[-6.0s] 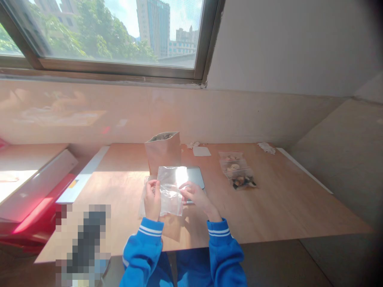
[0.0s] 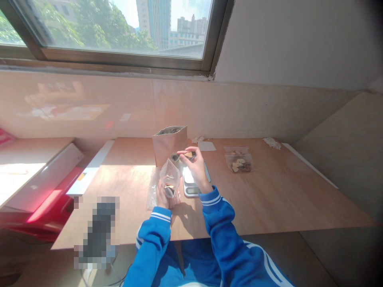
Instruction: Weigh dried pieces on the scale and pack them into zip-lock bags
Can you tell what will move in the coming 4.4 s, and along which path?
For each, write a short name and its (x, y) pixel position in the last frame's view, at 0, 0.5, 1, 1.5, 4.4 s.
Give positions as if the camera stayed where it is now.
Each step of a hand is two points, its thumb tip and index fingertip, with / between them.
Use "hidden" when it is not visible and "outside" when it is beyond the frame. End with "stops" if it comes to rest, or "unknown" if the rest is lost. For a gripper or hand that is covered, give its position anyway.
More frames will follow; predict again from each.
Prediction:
handful of dried pieces: (186, 155) (174, 126) (176, 128) (180, 124) hidden
right hand: (181, 154)/(187, 151) (172, 127)/(173, 122) (172, 131)/(172, 123) (177, 127)/(178, 123) (172, 174)/(166, 167)

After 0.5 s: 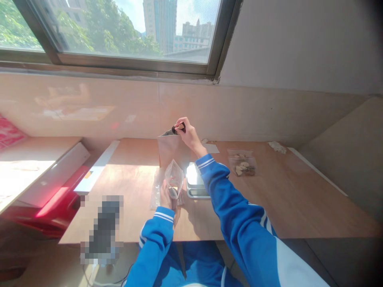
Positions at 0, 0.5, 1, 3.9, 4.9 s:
handful of dried pieces: hidden hidden hidden (177, 167) (177, 129)
right hand: (177, 129)/(178, 124) (177, 133)/(177, 124) (182, 129)/(183, 125) (176, 174)/(170, 167) (178, 131)/(177, 130)

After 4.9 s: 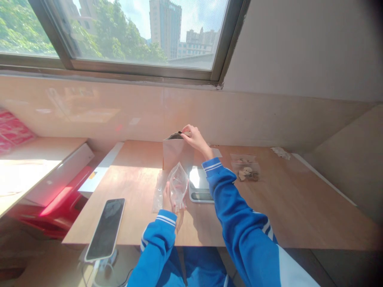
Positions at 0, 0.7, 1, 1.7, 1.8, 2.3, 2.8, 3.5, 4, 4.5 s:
clear zip-lock bag: hidden (178, 185) (182, 187) (195, 194) (196, 194) (182, 189) (173, 191) (171, 190) (159, 193) (159, 193)
clear zip-lock bag with dried pieces: (246, 169) (246, 169) (246, 169) (246, 169) (246, 169) (246, 169) (248, 170) (251, 189) (212, 193) (185, 189)
right hand: (182, 134)/(181, 134) (167, 131)/(164, 134) (171, 135)/(167, 137) (202, 171)/(197, 175) (211, 170)/(205, 174) (187, 197)/(185, 188) (234, 181)/(241, 175) (248, 187)/(248, 187) (215, 178)/(217, 175) (181, 190)/(181, 189)

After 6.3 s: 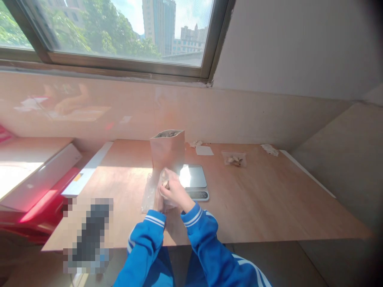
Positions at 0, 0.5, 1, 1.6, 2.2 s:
handful of dried pieces: hidden hidden (180, 176) (165, 130) (166, 134)
right hand: (162, 184)/(163, 170) (162, 191)/(161, 187) (176, 172)/(175, 172) (158, 126)/(160, 129) (159, 135)/(160, 135)

